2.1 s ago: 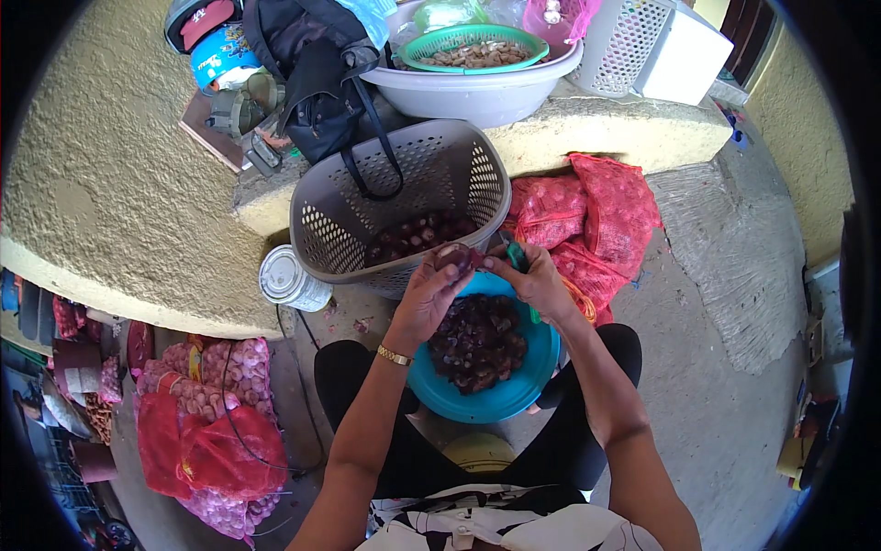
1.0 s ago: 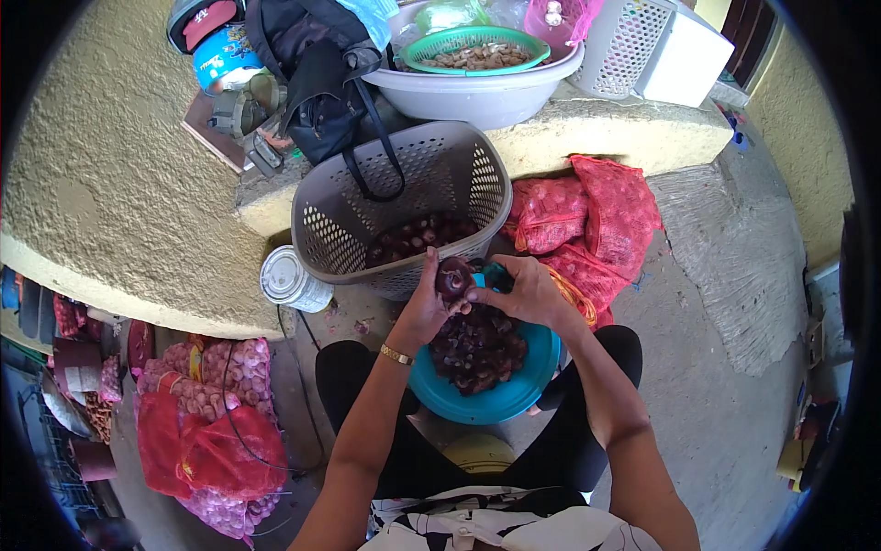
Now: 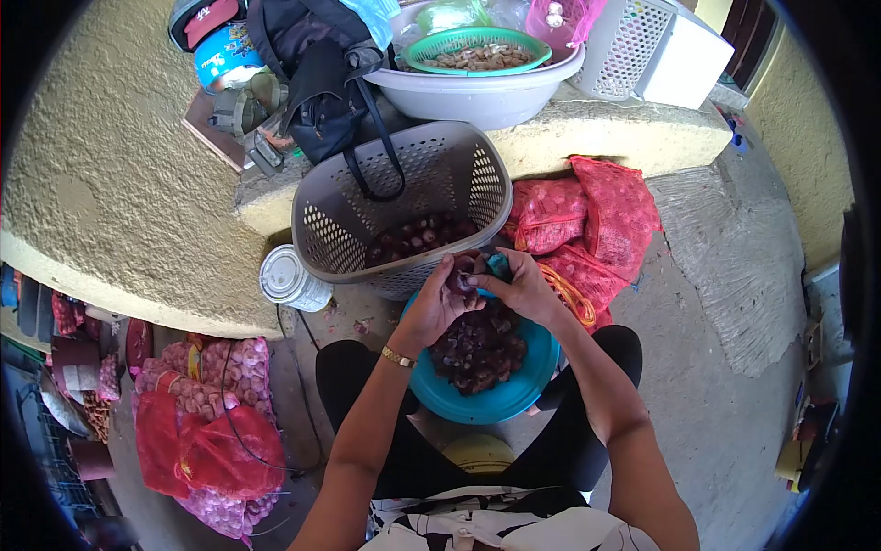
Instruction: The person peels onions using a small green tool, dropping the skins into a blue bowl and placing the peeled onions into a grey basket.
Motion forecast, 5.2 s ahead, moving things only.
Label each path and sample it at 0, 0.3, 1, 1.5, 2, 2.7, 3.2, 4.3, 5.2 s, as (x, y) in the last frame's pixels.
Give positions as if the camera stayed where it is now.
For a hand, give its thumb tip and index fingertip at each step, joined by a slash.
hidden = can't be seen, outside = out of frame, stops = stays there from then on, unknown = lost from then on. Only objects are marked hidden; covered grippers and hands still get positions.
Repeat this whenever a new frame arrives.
small green-handled knife: (497, 266) (488, 285) (499, 250) (509, 274) (506, 274) (504, 274) (504, 273) (499, 271) (508, 272)
left hand: (441, 252)/(476, 261) (446, 255)/(476, 262) (473, 290)/(472, 253) (471, 291)/(473, 258) (472, 296)/(475, 261) (473, 295)/(476, 262) (475, 293)/(476, 260) (456, 272)/(463, 246) (468, 297)/(459, 243)
right hand: (472, 284)/(466, 266) (476, 297)/(471, 278) (496, 253)/(487, 253) (490, 292)/(507, 268) (488, 294)/(508, 271) (488, 295)/(507, 273) (487, 292)/(508, 271) (475, 289)/(507, 273) (480, 293)/(513, 273)

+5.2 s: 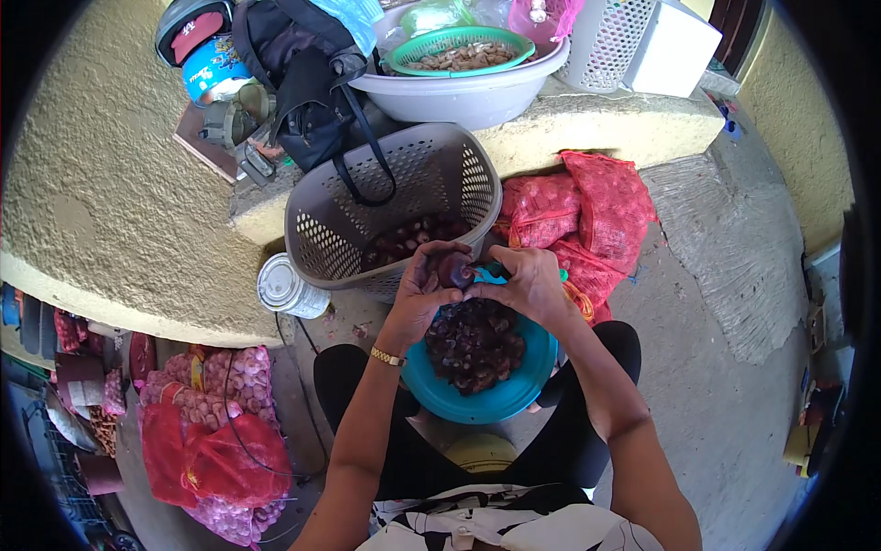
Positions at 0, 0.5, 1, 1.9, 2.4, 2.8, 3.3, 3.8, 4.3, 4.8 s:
small green-handled knife: (500, 271) (502, 272) (496, 274) (495, 273) (494, 273) (493, 275) (497, 284) (505, 254) (503, 252) (517, 274)
left hand: (461, 298)/(450, 244) (456, 309)/(464, 255) (464, 309)/(454, 256) (468, 287)/(454, 249) (465, 291)/(452, 250) (463, 284)/(449, 253) (461, 282)/(455, 255) (470, 280)/(445, 239) (483, 290)/(463, 251) (459, 281)/(442, 236)
right hand: (472, 293)/(505, 272) (477, 298)/(511, 275) (477, 295)/(507, 276) (468, 291)/(485, 269) (469, 289)/(486, 274) (468, 287)/(481, 282) (467, 286)/(484, 301) (479, 257)/(476, 249) (480, 249)/(480, 248) (504, 291)/(499, 277)

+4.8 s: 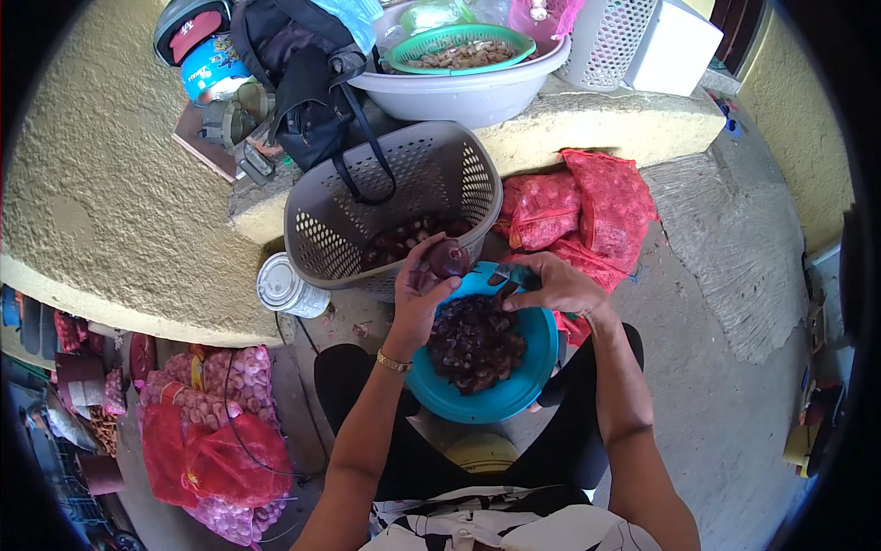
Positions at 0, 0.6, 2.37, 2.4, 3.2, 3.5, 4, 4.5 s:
red onion: (447, 258) (460, 263) (449, 262) (449, 262) (469, 279) (465, 265) (462, 255) (455, 255)
small green-handled knife: (516, 274) (504, 260) (490, 272) (490, 272) (503, 276) (496, 269) (496, 260) (486, 257)
left hand: (458, 282)/(441, 236) (460, 277)/(458, 236) (447, 276)/(451, 240) (448, 276)/(451, 240) (460, 282)/(465, 252) (454, 271)/(454, 252) (446, 265)/(448, 253) (438, 258)/(441, 253)
right hand: (503, 291)/(498, 277) (477, 274)/(475, 248) (494, 284)/(488, 258) (494, 285)/(488, 260) (483, 304)/(469, 252) (470, 293)/(470, 249) (462, 280)/(472, 244) (496, 246)/(498, 219)

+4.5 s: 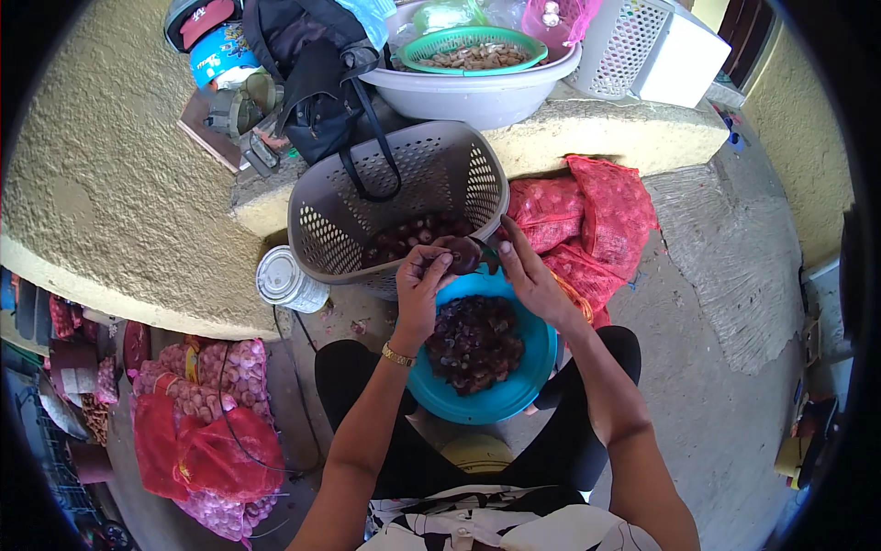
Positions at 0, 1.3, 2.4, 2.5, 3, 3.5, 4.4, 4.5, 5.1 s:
small green-handled knife: (491, 258) (498, 282) (488, 277) (486, 274) (487, 272) (486, 269) (481, 272) (481, 273) (505, 256)
left hand: (444, 256)/(447, 252) (462, 268)/(462, 265) (453, 265)/(452, 262) (450, 263)/(450, 262) (448, 264)/(449, 264) (445, 261)/(444, 260) (445, 262)/(451, 248) stops
right hand: (502, 247)/(504, 221) (496, 294)/(489, 246) (484, 289)/(484, 229) (482, 288)/(481, 229) (481, 287)/(479, 234) (482, 282)/(488, 254) (480, 286)/(483, 250) (479, 289)/(481, 255) (493, 268)/(495, 239)

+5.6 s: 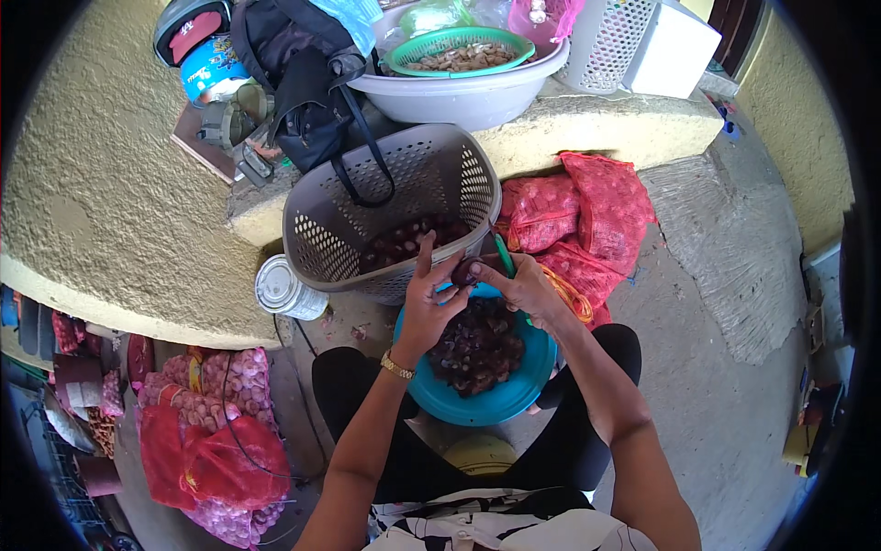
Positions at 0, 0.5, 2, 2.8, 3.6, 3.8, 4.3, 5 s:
red onion: (467, 271) (479, 251) hidden hidden hidden hidden hidden hidden
small green-handled knife: (504, 256) (519, 257) (568, 277) (506, 262) (486, 245) (491, 243) stops
left hand: (467, 292)/(460, 246) (451, 308)/(434, 258) (508, 297)/(498, 265) (506, 305)/(509, 293) (491, 289)/(499, 273) (494, 286)/(502, 270) stops
right hand: (475, 268)/(474, 271) (485, 243)/(485, 255) (560, 274)/(564, 286) (528, 261)/(506, 257) (583, 255)/(598, 260) (595, 232)/(614, 239) (603, 233)/(612, 240) (624, 212)/(627, 223)

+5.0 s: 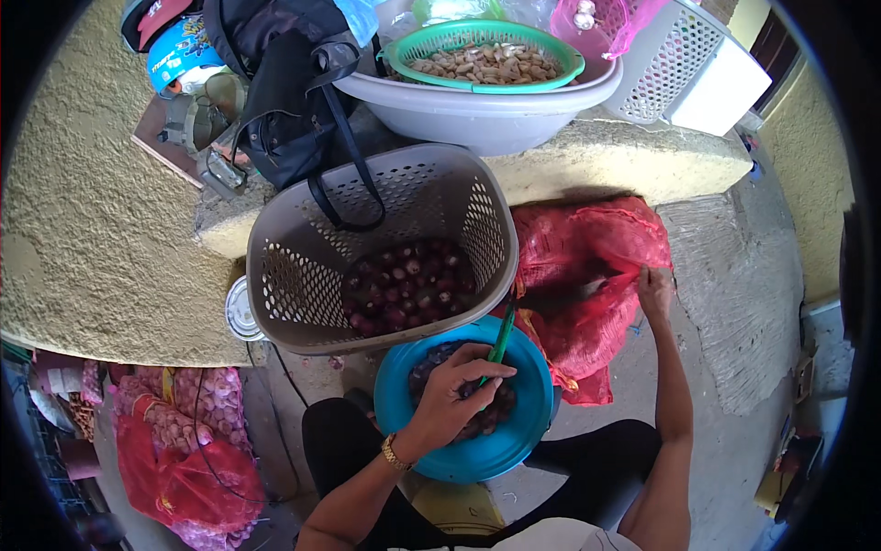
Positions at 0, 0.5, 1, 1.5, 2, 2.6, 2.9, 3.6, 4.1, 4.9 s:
small green-handled knife: (504, 332) (491, 340) (481, 343) (481, 344) (482, 346) (470, 344) (484, 345) (474, 349) (468, 349) (474, 370)
red mesh onion sack with yellow drawstring: (603, 311) (605, 316) (595, 311) (619, 322) (609, 311) (608, 309) (619, 313) (608, 315) stops
unpeeled red onion: hidden hidden hidden hidden hidden hidden hidden hidden (565, 348) (480, 400)
left hand: (495, 387)/(510, 372) (483, 396)/(499, 381) (480, 396)/(493, 382) (476, 397)/(490, 382) (476, 398)/(489, 383) (469, 401)/(482, 385) (467, 402)/(481, 386) (470, 402)/(482, 387) (467, 400)/(481, 383) (457, 404)/(448, 374)
right hand: (645, 267)/(644, 277) (668, 272)/(659, 286) (642, 279)/(637, 296) (695, 256)/(681, 265) (578, 339)/(572, 333) (575, 338)/(579, 332) (570, 337)/(569, 339) (561, 347)/(559, 331) (562, 349)/(568, 329) (468, 370)/(456, 360)

